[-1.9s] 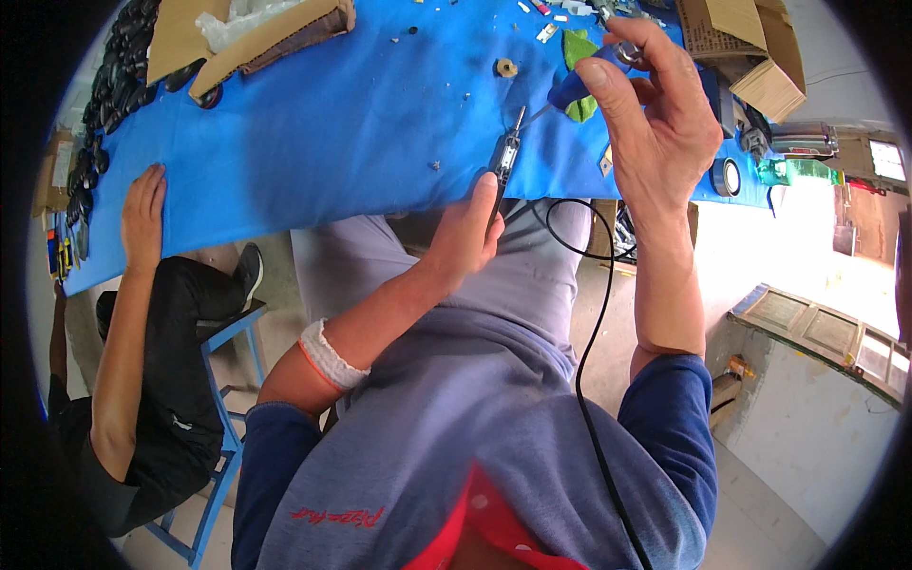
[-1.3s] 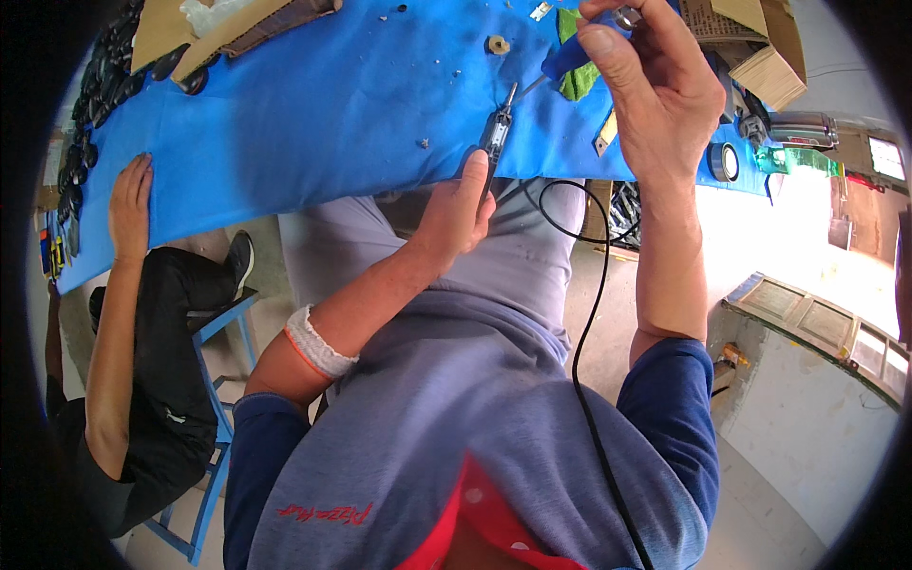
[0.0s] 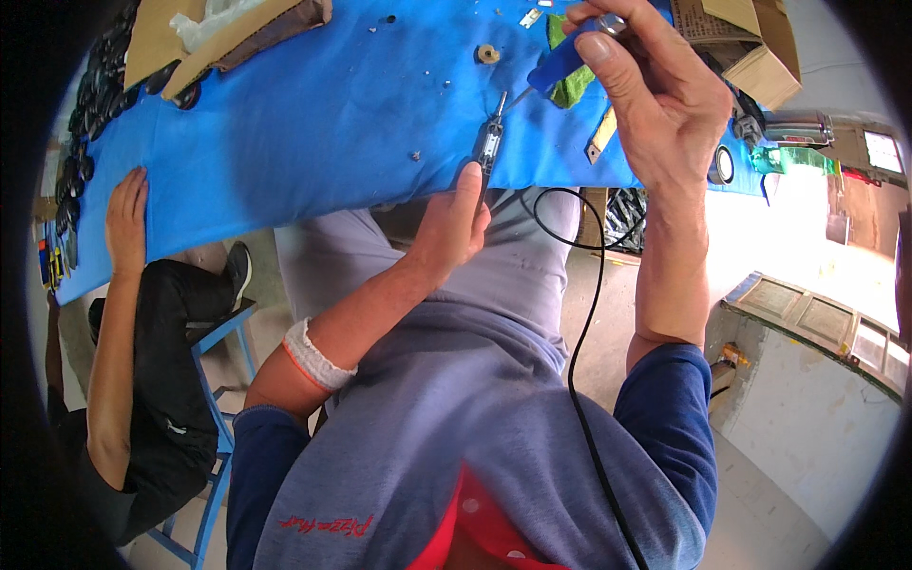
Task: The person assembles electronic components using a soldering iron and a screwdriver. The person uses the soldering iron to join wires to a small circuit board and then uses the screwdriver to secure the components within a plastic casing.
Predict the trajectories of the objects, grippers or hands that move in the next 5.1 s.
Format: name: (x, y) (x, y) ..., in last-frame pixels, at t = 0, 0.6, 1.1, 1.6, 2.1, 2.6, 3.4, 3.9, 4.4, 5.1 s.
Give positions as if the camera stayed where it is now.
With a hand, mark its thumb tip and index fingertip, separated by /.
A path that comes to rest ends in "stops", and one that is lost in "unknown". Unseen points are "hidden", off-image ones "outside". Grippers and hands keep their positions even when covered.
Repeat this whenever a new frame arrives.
blue-handled screwdriver: (553, 68) (553, 71) (569, 77) (569, 79) (570, 76) (574, 81) (574, 85) (575, 82) (573, 85) (575, 90)
left hand: (470, 156)/(473, 223) (479, 170)/(466, 228) (482, 161)/(490, 221) (488, 163)/(488, 213) stops
right hand: (582, 38)/(593, 5) (570, 40)/(594, 5) (597, 52)/(622, 18) (611, 60)/(640, 26) (607, 50)/(634, 20) (618, 62)/(631, 31) (613, 68)/(640, 41) (618, 63)/(637, 32) (610, 67)/(640, 41) (611, 77)/(633, 47)

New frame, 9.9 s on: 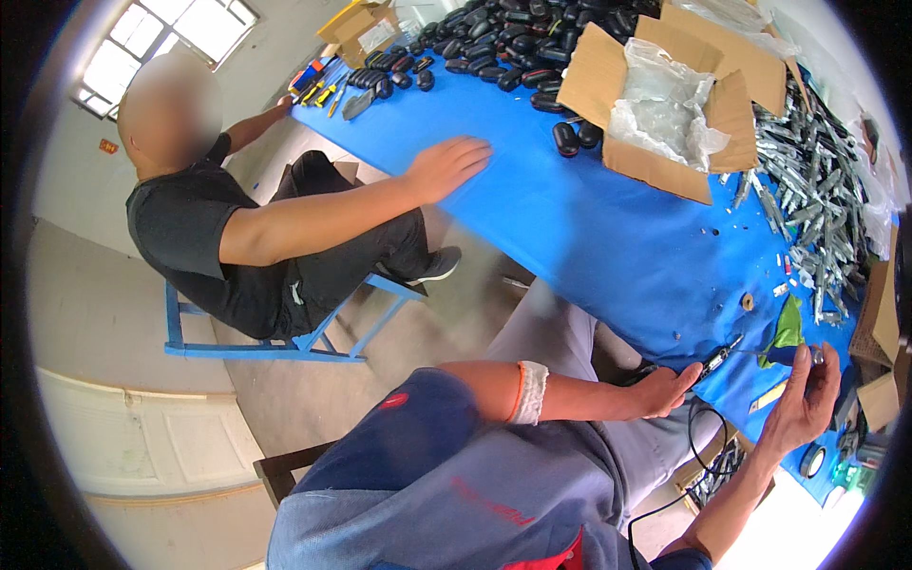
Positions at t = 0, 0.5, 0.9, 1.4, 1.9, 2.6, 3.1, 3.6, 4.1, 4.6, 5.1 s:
right hand: (805, 354)/(821, 347) (811, 356)/(827, 336) (814, 354)/(829, 339) (811, 356)/(830, 343) (811, 361)/(827, 343) (813, 375)/(829, 357) (802, 355)/(827, 352) (799, 349)/(822, 338) (800, 346)/(822, 335) (796, 347)/(822, 335) (804, 348)/(823, 333)

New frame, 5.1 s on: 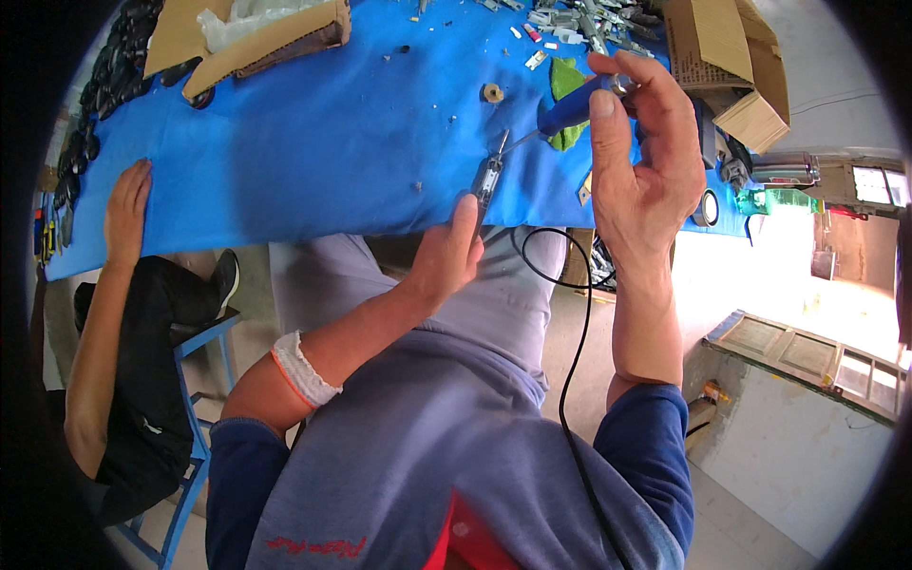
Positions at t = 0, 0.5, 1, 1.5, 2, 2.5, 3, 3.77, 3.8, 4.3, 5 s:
blue-handled screwdriver: (561, 114) (601, 122) (567, 121) (565, 122) (570, 120) (576, 128) (540, 118) (558, 117) (557, 117) (603, 120) (586, 131)
left hand: (476, 202)/(468, 257) (492, 199)/(500, 240) (486, 191)/(471, 251) (485, 195)/(474, 255) (486, 192)/(482, 246) (486, 197)/(479, 250) (472, 197)/(468, 251) stops
right hand: (596, 98)/(616, 65) (637, 110)/(653, 81) (607, 103)/(627, 73) (609, 102)/(625, 73) (616, 102)/(626, 74) (622, 110)/(637, 86) (566, 97)/(600, 65) (594, 89)/(622, 57) (595, 86)/(622, 54) (663, 94)/(680, 70) (638, 107)/(656, 92)

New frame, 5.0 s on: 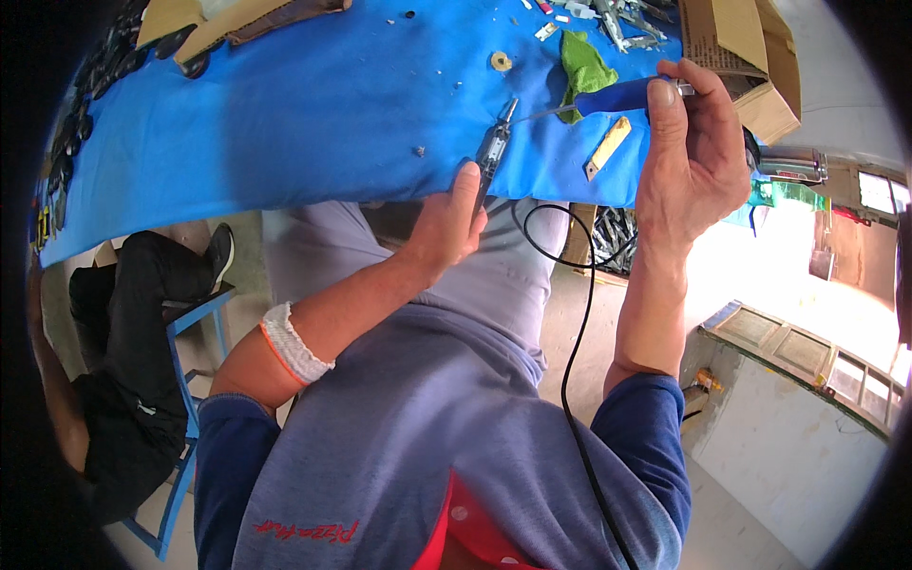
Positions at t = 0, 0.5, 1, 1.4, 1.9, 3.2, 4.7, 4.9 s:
blue-handled screwdriver: (601, 100) (621, 108) (629, 99) (626, 115) (654, 144) (626, 107) (544, 96) (544, 96)
left hand: (468, 155)/(468, 226) (487, 167)/(488, 227) (489, 154)/(489, 211) (483, 162)/(493, 222) (480, 160)/(475, 215) (483, 163)/(469, 223) (489, 176)/(493, 230) (493, 175)/(492, 226)
right hand: (658, 80)/(677, 67) (669, 106)/(676, 84) (676, 93)/(682, 73) (679, 106)/(689, 83) (709, 160)/(736, 155) (662, 138)/(676, 141) (516, 129)/(518, 136) (518, 128)/(520, 135)

